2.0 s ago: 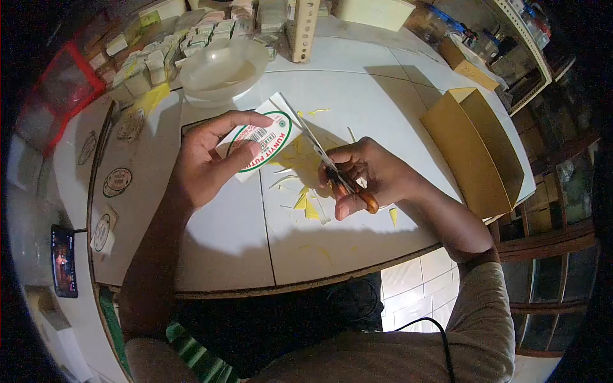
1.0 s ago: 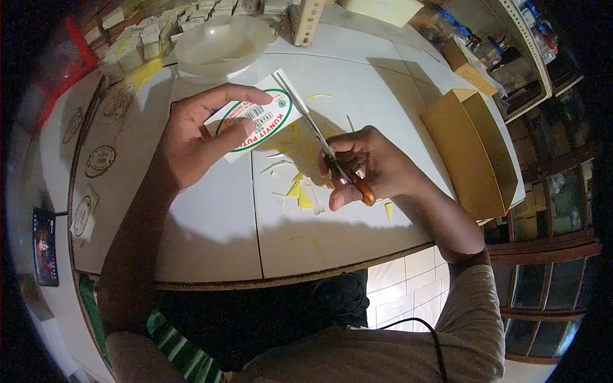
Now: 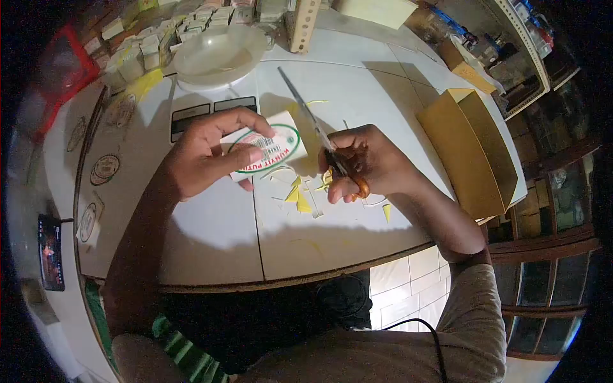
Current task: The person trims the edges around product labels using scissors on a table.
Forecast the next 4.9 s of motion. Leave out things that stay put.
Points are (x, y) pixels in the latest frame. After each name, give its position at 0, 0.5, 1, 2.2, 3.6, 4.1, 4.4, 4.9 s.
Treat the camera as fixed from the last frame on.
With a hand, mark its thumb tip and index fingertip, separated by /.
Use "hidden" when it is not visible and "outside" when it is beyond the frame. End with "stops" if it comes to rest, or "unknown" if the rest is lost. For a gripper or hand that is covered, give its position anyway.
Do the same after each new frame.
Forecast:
green-rimmed Kunyit Putih label: (263, 146) (245, 123) (253, 111) (267, 137) (255, 126) (251, 123) (245, 117) (259, 132)
orange-handled scissors: (325, 142) (322, 153) (312, 161) (309, 157) (318, 160) (314, 158) (323, 145) (315, 156)
left hand: (260, 153)/(270, 137) (238, 119)/(246, 106) (249, 125)/(251, 99) (262, 152)/(269, 127) (246, 139)/(251, 121) (243, 133)/(249, 118) (233, 126)/(238, 119) (248, 134)/(254, 123)
right hand: (326, 206)/(332, 180) (327, 217)/(321, 178) (314, 227)/(314, 191) (306, 218)/(316, 188) (321, 222)/(323, 192) (318, 222)/(320, 188) (324, 208)/(323, 182) (315, 217)/(319, 188)

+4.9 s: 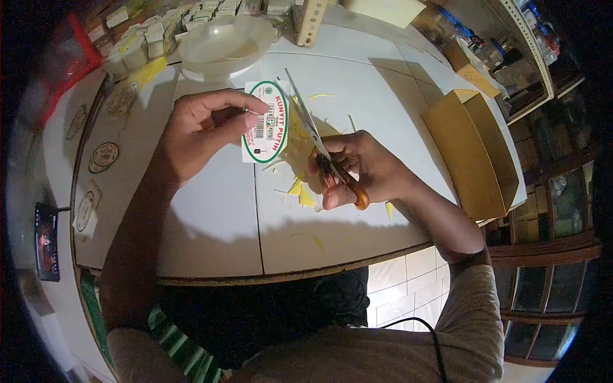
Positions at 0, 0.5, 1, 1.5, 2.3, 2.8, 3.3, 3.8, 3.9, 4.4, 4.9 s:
green-rimmed Kunyit Putih label: (265, 122) (277, 133) (274, 123) (266, 110) (260, 110) (270, 116) (277, 125) (258, 111) stops
orange-handled scissors: (321, 148) (318, 148) (327, 136) (326, 142) (340, 130) (323, 141) (317, 146) (329, 131) (328, 134) (317, 150) (314, 150)
left hand: (253, 123)/(260, 112) (264, 134)/(274, 123) (255, 135)/(263, 124) (252, 119)/(254, 112) (245, 119)/(251, 111) (263, 129)/(265, 115) (273, 139)/(273, 125) (254, 124)/(258, 113) (254, 130)/(258, 119) (258, 127)/(257, 112) (263, 131)/(259, 115)
right hand: (320, 210)/(324, 181) (314, 211)/(317, 175) (322, 191)/(324, 169) (324, 199)/(330, 176) (382, 141)/(322, 169) (317, 204)/(311, 168) (302, 200)/(321, 181) (333, 179)/(318, 163) (327, 187)/(319, 167) (316, 213)/(319, 184) (308, 214)/(314, 186)

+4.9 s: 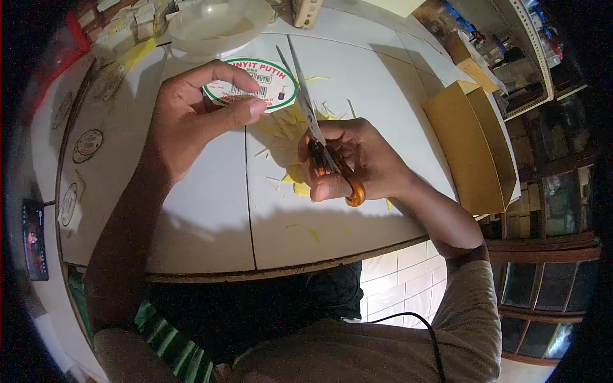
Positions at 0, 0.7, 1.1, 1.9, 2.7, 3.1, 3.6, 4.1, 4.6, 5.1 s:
left hand: (259, 108)/(255, 91) (258, 111)/(254, 94) (252, 111)/(251, 92) (245, 108)/(248, 89) (242, 104)/(250, 86) (241, 103)/(252, 84) (237, 103)/(252, 79) (244, 112)/(257, 86) (243, 113)/(253, 90) (242, 117)/(257, 99)
right hand: (309, 202)/(314, 171) (299, 202)/(304, 166) (299, 202)/(317, 171) (308, 206)/(324, 172) (313, 206)/(328, 178) (314, 204)/(330, 178) (317, 206)/(324, 171) (315, 204)/(332, 178) (312, 202)/(333, 177) (313, 208)/(318, 174)

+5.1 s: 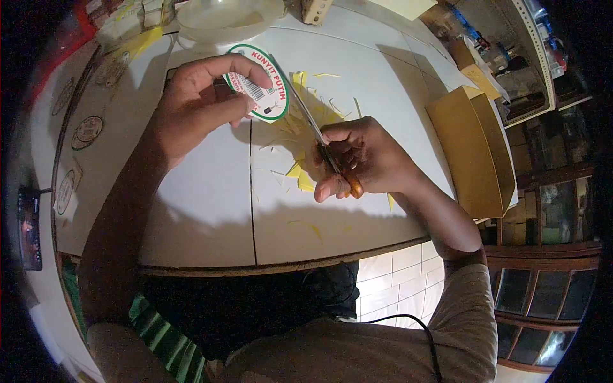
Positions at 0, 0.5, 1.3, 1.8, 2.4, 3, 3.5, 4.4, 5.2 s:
green-rimmed Kunyit Putih label: (257, 82) (262, 93) (265, 98) (273, 105) (273, 104) (270, 105) (266, 112) (266, 125) (273, 96)
orange-handled scissors: (319, 134) (321, 134) (322, 134) (321, 134) (320, 131) (322, 131) (329, 131) (337, 136) (344, 117)
left hand: (249, 108)/(265, 90) (259, 118)/(271, 98) (274, 121)/(272, 106) (273, 130)/(284, 113) (273, 127)/(283, 111) (268, 131)/(278, 115) (265, 139)/(275, 122) (267, 151)/(274, 133) (250, 108)/(266, 92)
right hand: (317, 205)/(323, 171) (318, 200)/(335, 174) (325, 209)/(317, 170) (321, 210)/(315, 168) (321, 210)/(320, 167) (322, 200)/(334, 172) (338, 207)/(337, 166) (354, 192)/(360, 166) (345, 178)/(341, 150)

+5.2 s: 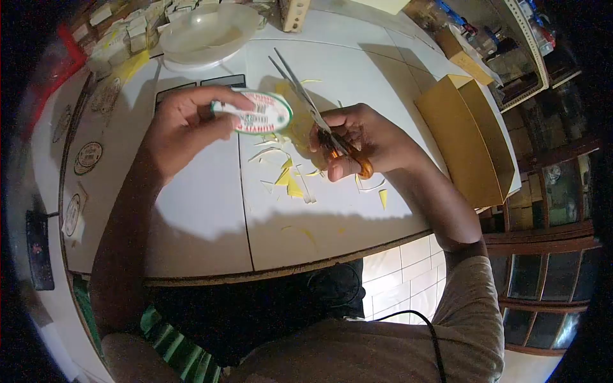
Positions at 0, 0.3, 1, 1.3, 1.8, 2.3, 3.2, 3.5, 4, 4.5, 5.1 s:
green-rimmed Kunyit Putih label: (252, 111) (242, 93) (245, 92) (243, 92) (239, 97) (238, 102) (240, 110) (241, 101) stops
orange-handled scissors: (321, 123) (314, 130) (309, 128) (310, 125) (313, 129) (321, 132) (328, 116) (312, 135) stops
left hand: (231, 124)/(245, 108) (232, 104)/(238, 87) (235, 112)/(239, 92) (232, 111)/(236, 92) (232, 110)/(235, 94) (231, 113)/(235, 98) (230, 119)/(235, 108) (233, 111)/(236, 99) stops
right hand: (326, 182)/(323, 154) (319, 200)/(313, 161) (309, 196)/(308, 159) (312, 196)/(312, 158) (319, 196)/(330, 165) (337, 205)/(332, 164) (345, 181)/(332, 148) (322, 199)/(321, 170) (318, 197)/(319, 168) (322, 203)/(313, 166) (323, 207)/(315, 166)

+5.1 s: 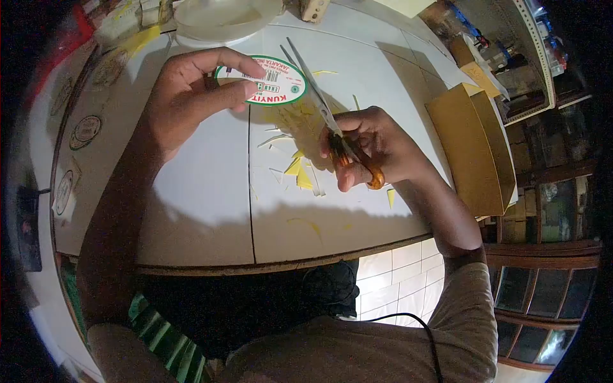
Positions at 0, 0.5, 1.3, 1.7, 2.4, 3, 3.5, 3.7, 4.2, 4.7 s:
green-rimmed Kunyit Putih label: (260, 79) (261, 80) (260, 79) (259, 78) (259, 78) (258, 85) (257, 91) (257, 94) (256, 100) (260, 100)
orange-handled scissors: (331, 122) (333, 122) (334, 123) (334, 123) (334, 121) (338, 127) (342, 131) (343, 131) (342, 135) (342, 128)
left hand: (250, 91)/(256, 79) (250, 91)/(255, 77) (248, 90)/(255, 78) (248, 91)/(255, 78) (249, 90)/(255, 78) (249, 94)/(254, 83) (249, 100)/(255, 88) (248, 101)/(256, 88) (249, 105)/(258, 94) (251, 108)/(261, 96)
right hand: (341, 202)/(331, 159) (344, 204)/(332, 160) (336, 194)/(340, 161) (336, 190)/(341, 158) (337, 194)/(344, 159) (348, 197)/(353, 162) (360, 201)/(350, 158) (366, 203)/(354, 160) (361, 201)/(365, 164) (366, 204)/(344, 157)

